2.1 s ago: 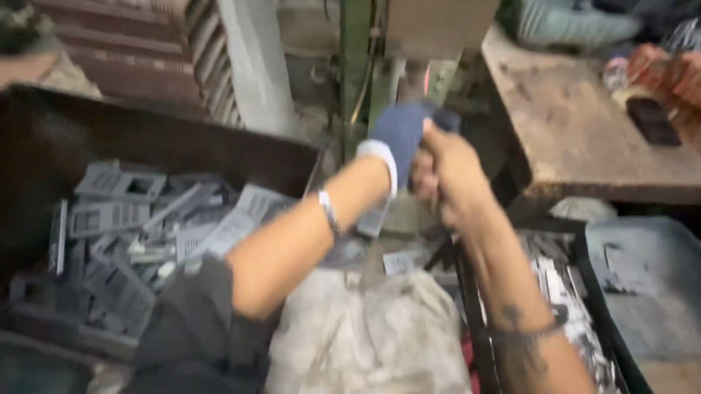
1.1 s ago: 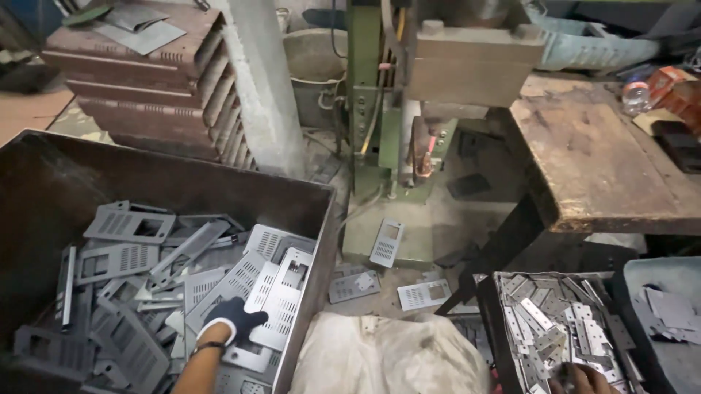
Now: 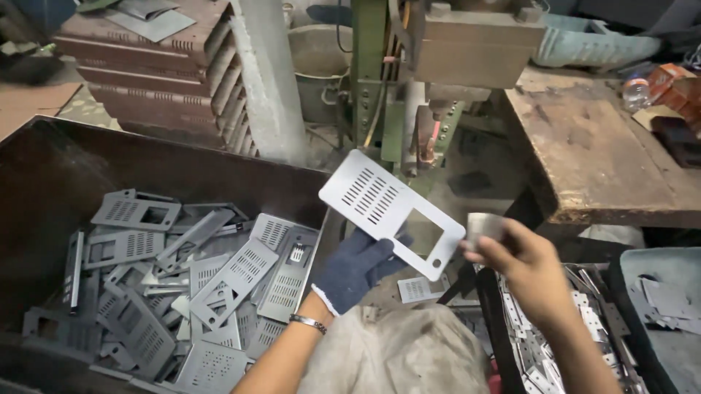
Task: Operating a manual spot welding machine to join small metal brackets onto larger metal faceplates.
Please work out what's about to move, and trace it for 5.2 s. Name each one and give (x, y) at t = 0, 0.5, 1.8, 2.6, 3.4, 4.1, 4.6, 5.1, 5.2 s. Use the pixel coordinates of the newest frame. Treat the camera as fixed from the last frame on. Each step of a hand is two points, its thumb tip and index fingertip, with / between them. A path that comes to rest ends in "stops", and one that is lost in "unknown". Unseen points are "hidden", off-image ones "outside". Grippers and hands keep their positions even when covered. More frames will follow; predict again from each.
gray slotted metal faceplate: (392, 213) (386, 218) (380, 215) (374, 209) (402, 133) (401, 115) (398, 116) stops
small metal hinge bracket: (482, 231) (412, 253) (404, 239) (402, 231) (430, 155) (430, 130) stops
left hand: (386, 242)/(395, 220) (385, 249)/(392, 230) (368, 239)/(372, 221) (365, 235)/(370, 220) (393, 150)/(394, 139) (400, 133)/(396, 124) stops
right hand: (484, 241)/(478, 228) (413, 260)/(417, 250) (437, 260)/(430, 255) (437, 251)/(429, 245) (475, 165)/(472, 171) (471, 137)/(475, 140) (470, 132)/(475, 137) stops

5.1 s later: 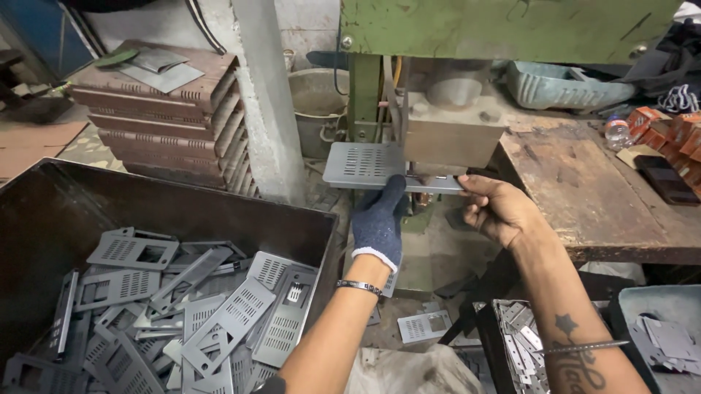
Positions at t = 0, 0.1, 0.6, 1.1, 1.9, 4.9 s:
gray slotted metal faceplate: (392, 169) (392, 169) (398, 168) (401, 168) (397, 170) (418, 324)
small metal hinge bracket: (429, 177) (429, 177) (427, 176) (433, 177) (424, 174) (397, 352)
left hand: (398, 182)/(394, 175) (397, 183)/(393, 174) (378, 180)/(375, 179) (385, 179)/(379, 178) (375, 182)/(374, 178) (389, 371)/(393, 347)
right hand: (466, 178)/(466, 181) (464, 179)/(463, 180) (466, 176)/(468, 182) (471, 179)/(474, 185) (462, 174)/(463, 180) (654, 292)/(666, 287)

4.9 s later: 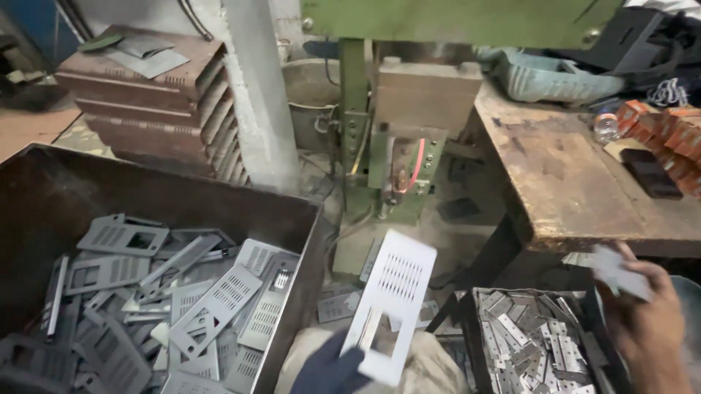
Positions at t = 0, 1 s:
gray slotted metal faceplate: (390, 304) (412, 259)
small flat gray metal plate: (620, 273) (399, 292)
left hand: (359, 348)/(366, 327) (372, 303)/(383, 282)
right hand: (622, 276)/(634, 272) (411, 293)/(425, 290)

